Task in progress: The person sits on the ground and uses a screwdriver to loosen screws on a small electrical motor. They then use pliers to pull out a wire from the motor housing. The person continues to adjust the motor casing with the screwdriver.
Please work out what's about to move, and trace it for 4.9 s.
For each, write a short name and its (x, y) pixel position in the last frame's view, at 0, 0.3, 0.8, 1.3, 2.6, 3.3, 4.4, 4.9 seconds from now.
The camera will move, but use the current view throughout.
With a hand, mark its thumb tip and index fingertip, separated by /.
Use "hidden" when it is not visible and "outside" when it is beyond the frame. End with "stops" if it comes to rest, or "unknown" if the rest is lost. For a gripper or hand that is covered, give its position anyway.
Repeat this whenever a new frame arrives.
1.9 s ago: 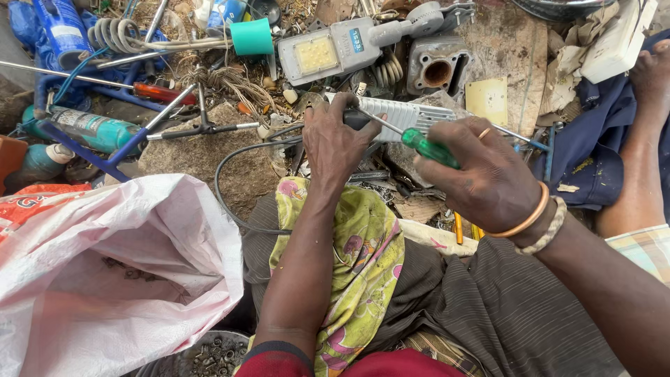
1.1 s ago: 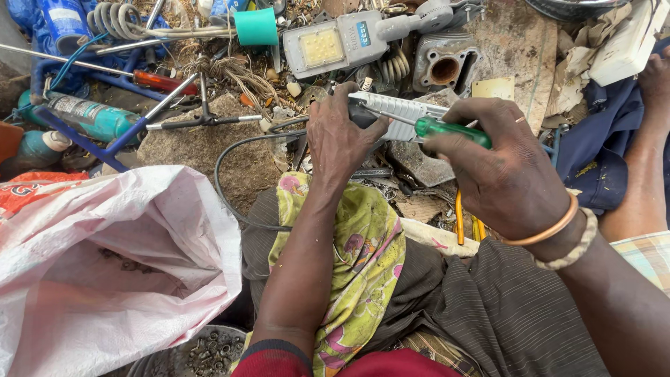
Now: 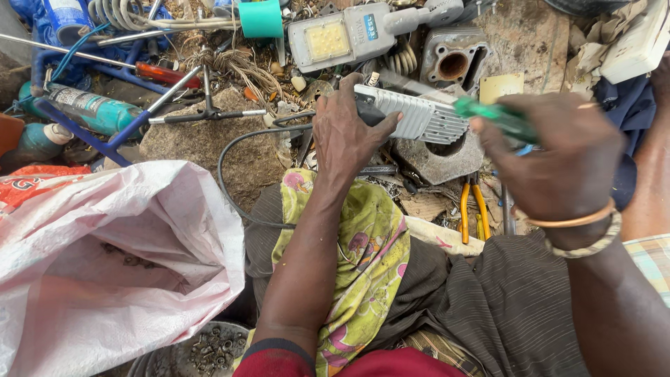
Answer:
green-handled screwdriver: (465, 107) (494, 80) (387, 91) (388, 83) stops
left hand: (398, 120)/(360, 78) (400, 122)/(349, 62) stops
right hand: (486, 121)/(510, 101) (460, 70)/(474, 65) (378, 98)/(392, 104) (376, 102)/(396, 101) (378, 96)/(394, 103) (379, 99)/(394, 104) (384, 97)/(396, 103) (380, 101)/(396, 106)

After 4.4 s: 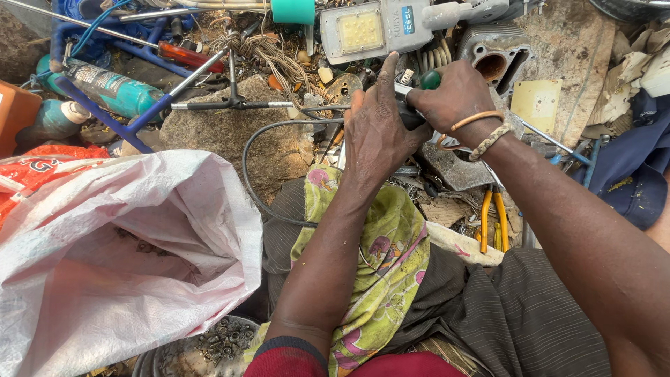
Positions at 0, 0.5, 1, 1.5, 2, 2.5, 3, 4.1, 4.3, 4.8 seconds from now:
green-handled screwdriver: (428, 82) (426, 82) (432, 81) (433, 82) (430, 82) (426, 119) (477, 159) (481, 152) (476, 160) (470, 163)
left hand: (428, 129)/(387, 54) (427, 131)/(386, 54) (424, 131)/(385, 54) (425, 131)/(387, 52) (429, 127)/(387, 52) (432, 119)/(402, 53) (443, 120)/(373, 56) stops
right hand: (415, 95)/(427, 103) (411, 99)/(427, 106) (412, 99)/(428, 104) (414, 98)/(427, 108) (412, 100)/(428, 108) (387, 132)/(398, 102) (503, 180)/(526, 167) (499, 170)/(516, 158) (494, 179)/(512, 166) (480, 183)/(504, 175)

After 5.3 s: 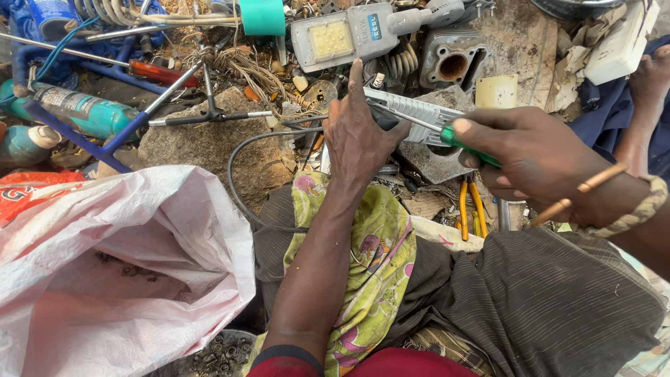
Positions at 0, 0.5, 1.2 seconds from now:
ribbed grey metal casing with black cable: (408, 116) (406, 116) (394, 114)
left hand: (411, 126)/(352, 62) (409, 125)/(351, 61) (388, 105)/(365, 79)
right hand: (462, 135)/(454, 144) (457, 150)/(459, 108) (444, 141)/(467, 125)

